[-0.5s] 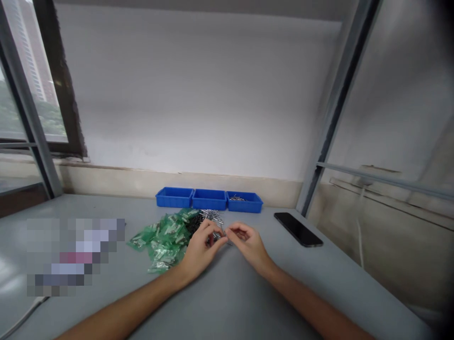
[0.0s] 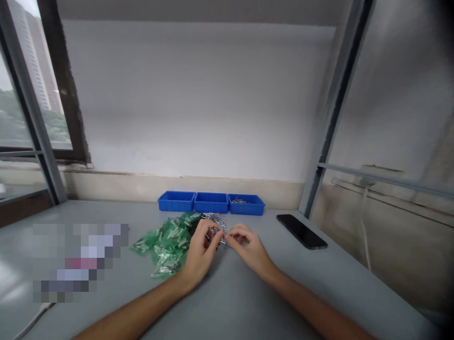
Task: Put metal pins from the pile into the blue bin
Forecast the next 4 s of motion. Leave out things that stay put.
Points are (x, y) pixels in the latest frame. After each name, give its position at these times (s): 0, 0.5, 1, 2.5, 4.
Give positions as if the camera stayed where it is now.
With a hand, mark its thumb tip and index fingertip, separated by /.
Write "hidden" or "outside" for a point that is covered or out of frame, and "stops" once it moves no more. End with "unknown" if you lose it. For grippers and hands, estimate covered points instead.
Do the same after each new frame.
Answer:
silver metal pin: (223, 234) (227, 233) (226, 232) (236, 214) hidden
left hand: (221, 232)/(222, 233) (228, 238)/(226, 239) (225, 235)/(225, 232) (227, 238)/(229, 240) (234, 250)/(232, 251)
right hand: (225, 237)/(226, 241) (229, 233)/(227, 233) (233, 226)/(231, 228) (244, 216)/(242, 217) (247, 219)/(242, 215)

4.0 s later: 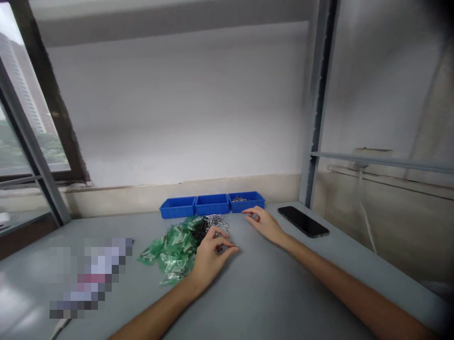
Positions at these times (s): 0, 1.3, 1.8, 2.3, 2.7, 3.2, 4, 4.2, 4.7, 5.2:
silver metal pin: hidden (226, 233) (226, 233) (247, 213) (251, 205) hidden hidden hidden hidden hidden
left hand: (237, 248)/(235, 249) (223, 232)/(224, 230) (224, 232)/(222, 233) (228, 238)/(228, 240) (227, 236)/(228, 239) (227, 236)/(228, 239) (221, 236)/(217, 237) (222, 239)/(218, 239) (216, 240)/(214, 238) (216, 242)/(215, 241)
right hand: (247, 216)/(243, 213) (231, 236)/(231, 235) (231, 234)/(229, 237) (252, 208)/(250, 210) (254, 203)/(251, 202) (260, 216)/(271, 201) (235, 235)/(235, 226) (235, 239)/(234, 231) (230, 246)/(228, 236) (230, 248)/(225, 241)

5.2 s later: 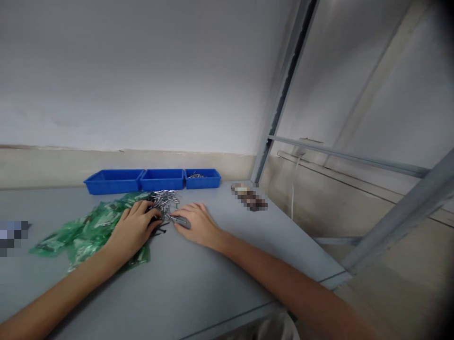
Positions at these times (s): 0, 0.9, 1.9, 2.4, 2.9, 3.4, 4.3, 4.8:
silver metal pin: hidden (169, 218) (171, 216) (172, 219) (174, 215) (181, 214) (191, 203) hidden
left hand: (159, 219)/(159, 217) (163, 218)/(162, 215) (169, 220)/(170, 214) (168, 222)/(173, 215) (168, 217)/(171, 217) (177, 227)/(177, 229) (175, 236)/(173, 233) (191, 260)/(180, 263)
right hand: (174, 225)/(170, 217) (173, 224)/(172, 218) (173, 220)/(174, 219) (174, 223)/(174, 221) (176, 214)/(179, 215) (185, 204)/(186, 208) (194, 202)/(191, 202) (192, 169)/(194, 167)

